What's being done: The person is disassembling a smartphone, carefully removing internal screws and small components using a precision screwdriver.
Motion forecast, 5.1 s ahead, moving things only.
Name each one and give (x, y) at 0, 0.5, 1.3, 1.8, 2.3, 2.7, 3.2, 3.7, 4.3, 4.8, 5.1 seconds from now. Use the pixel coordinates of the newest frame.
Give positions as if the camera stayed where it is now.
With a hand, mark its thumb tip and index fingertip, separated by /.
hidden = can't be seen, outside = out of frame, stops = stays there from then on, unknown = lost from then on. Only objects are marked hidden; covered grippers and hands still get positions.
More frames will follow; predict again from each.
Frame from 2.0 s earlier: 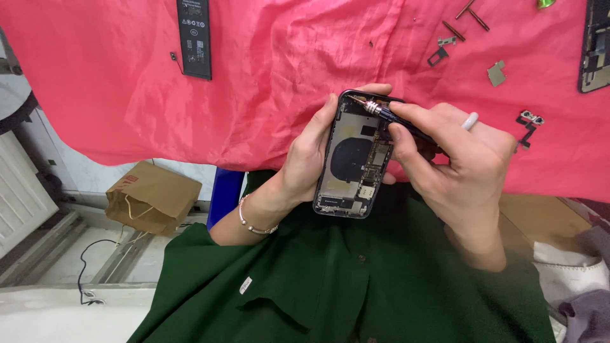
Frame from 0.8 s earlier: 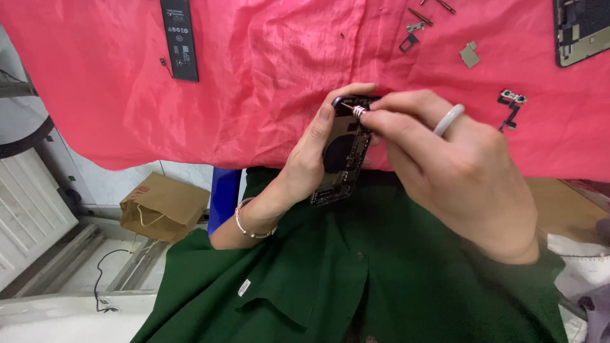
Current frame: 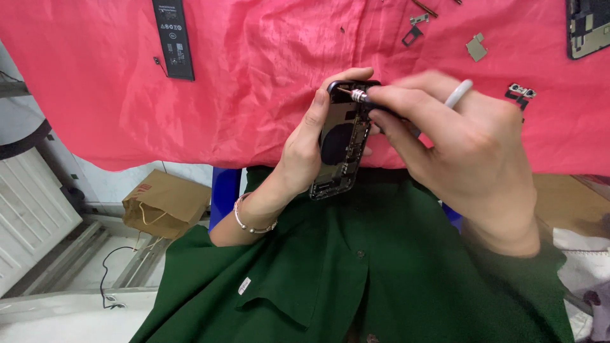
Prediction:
opened smartphone housing: (342, 141) (347, 140) (357, 130) (359, 123) (358, 124) (356, 124) (357, 122) (355, 124) (344, 123) (320, 127) (319, 128)
black precision screwdriver: (381, 106) (394, 102) (410, 90) (413, 81) (414, 81) (411, 83) (412, 84) (412, 84) (446, 61) (440, 26) (433, 29)
left hand: (323, 90)/(366, 72) (332, 89)/(373, 71) (341, 74)/(383, 61) (344, 65)/(383, 55) (344, 67)/(382, 55) (343, 68)/(384, 55) (342, 69)/(381, 53) (340, 69)/(381, 54) (312, 65)/(365, 51) (283, 70)/(342, 56) (280, 70)/(342, 55)
right hand: (376, 103)/(376, 90) (373, 112)/(389, 81) (385, 96)/(402, 74) (403, 74)/(406, 66) (400, 76)/(407, 68) (399, 81)/(402, 73) (399, 90)/(406, 61) (399, 80)/(404, 76) (431, 53)/(433, 51) (425, 23)/(425, 13) (426, 31)/(431, 11)

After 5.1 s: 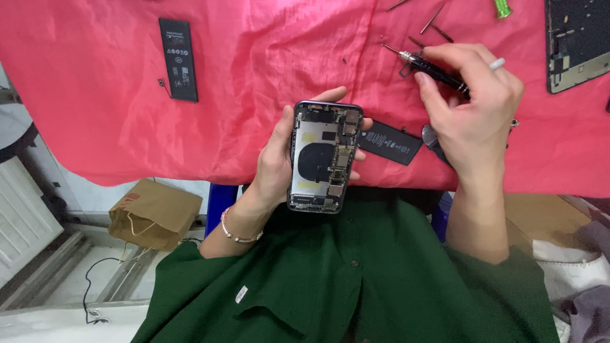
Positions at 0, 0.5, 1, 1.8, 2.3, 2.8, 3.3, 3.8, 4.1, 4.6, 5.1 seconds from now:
opened smartphone housing: (323, 157) (336, 178) (333, 185) (331, 188) (329, 193) (348, 192) (355, 192) (355, 191) (355, 192) (357, 197) (353, 205)
black precision screwdriver: (429, 70) (412, 88) stops
left hand: (289, 105)/(344, 89) (309, 129)/(370, 113) (317, 144)/(375, 124) (315, 156)/(367, 122) (315, 162)/(369, 128) (316, 169)/(373, 132) (324, 174)/(380, 136) (325, 175)/(378, 137) (326, 185)/(382, 140) (323, 187)/(384, 146) (317, 191)/(382, 152)
right hand: (423, 71)/(427, 55) (360, 147)/(360, 136) (338, 145)/(342, 143) (336, 149)/(343, 145) (340, 149)/(343, 152) (366, 190)/(353, 161) (387, 183)/(359, 157) (395, 183)/(358, 156) (398, 186)/(360, 158) (384, 197)/(356, 169) (363, 208)/(354, 178)

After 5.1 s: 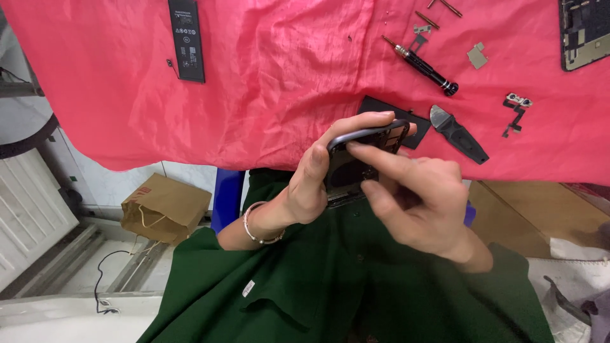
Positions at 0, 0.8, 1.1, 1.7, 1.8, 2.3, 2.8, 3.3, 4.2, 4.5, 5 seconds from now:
opened smartphone housing: (356, 169) (351, 179) (353, 176) (346, 186) (345, 186) (340, 185) (342, 184) (320, 158) (272, 116) (266, 116) (292, 137)
tiny dark metal component: (349, 38) (349, 38) (349, 38) (349, 38) (349, 38) (349, 38) (349, 38) (349, 38) hidden hidden (382, 82)
left hand: (320, 149)/(388, 117) (298, 147)/(375, 138) (298, 139)/(370, 131) (290, 133)/(358, 137) (289, 133)/(356, 137) (285, 131)/(353, 138) (286, 129)/(357, 136) (264, 110)/(329, 91) (222, 69)/(288, 56) (217, 70)/(289, 56) (240, 96)/(325, 74)
right hand: (369, 181)/(360, 149) (346, 241)/(340, 156) (319, 255)/(330, 152) (291, 257)/(312, 155) (285, 257)/(306, 157) (280, 256)/(301, 157) (275, 253)/(298, 152) (316, 284)/(287, 241) (347, 31)/(353, 26) (344, 30)/(345, 27) (383, 77)/(390, 75)

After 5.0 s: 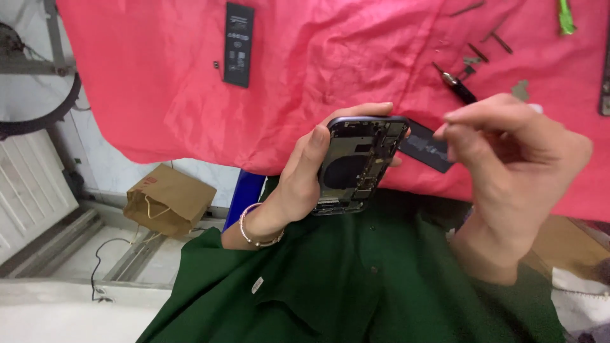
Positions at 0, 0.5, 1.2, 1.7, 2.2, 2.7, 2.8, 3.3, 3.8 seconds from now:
opened smartphone housing: (355, 166) (409, 213) (454, 262) (450, 275) (452, 281) (492, 292) (489, 290) (476, 270) (458, 286)
tiny dark metal component: (445, 123) (483, 184) (493, 179) (504, 194) (513, 205) (504, 198) (500, 198) (479, 234) (479, 275)
left hand: (321, 127)/(388, 107) (390, 134)/(444, 132) (410, 167)/(466, 151) (408, 177)/(465, 167) (410, 181)/(469, 171) (438, 189)/(497, 178) (445, 193)/(498, 174) (443, 213)/(496, 189) (435, 210)/(486, 220)
right hand: (447, 119)/(450, 116) (494, 188)/(496, 178) (503, 174)/(497, 171) (507, 187)/(509, 184) (521, 200)/(519, 194) (511, 196)/(509, 190) (498, 191)/(507, 190) (475, 229)/(492, 231) (470, 288)/(494, 274)

